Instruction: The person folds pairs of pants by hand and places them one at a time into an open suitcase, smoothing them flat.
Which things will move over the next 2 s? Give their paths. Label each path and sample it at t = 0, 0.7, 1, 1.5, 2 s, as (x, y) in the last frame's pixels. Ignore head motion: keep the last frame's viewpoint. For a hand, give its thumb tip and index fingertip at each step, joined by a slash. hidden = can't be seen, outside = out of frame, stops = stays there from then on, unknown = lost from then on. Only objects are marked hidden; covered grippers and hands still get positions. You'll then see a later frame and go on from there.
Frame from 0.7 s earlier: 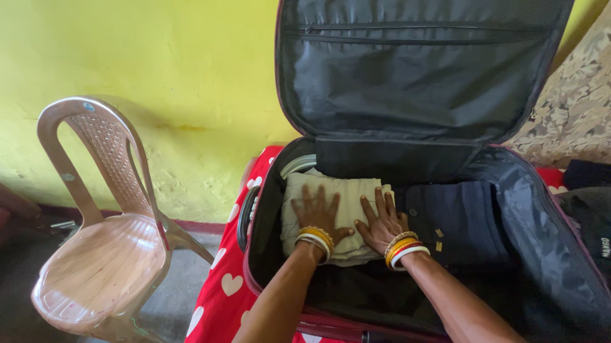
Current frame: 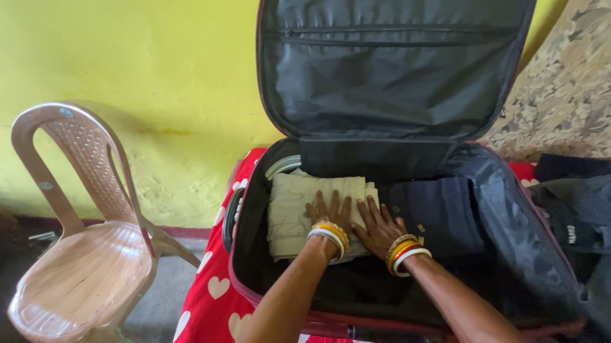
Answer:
left hand: (350, 229)/(346, 198) (388, 219)/(368, 196) (392, 233)/(372, 202) (390, 237)/(375, 202) (398, 253)/(390, 218)
right hand: (353, 227)/(360, 201) (386, 242)/(395, 217) (393, 235)/(398, 215) (405, 236)/(416, 215) (417, 248)/(435, 224)

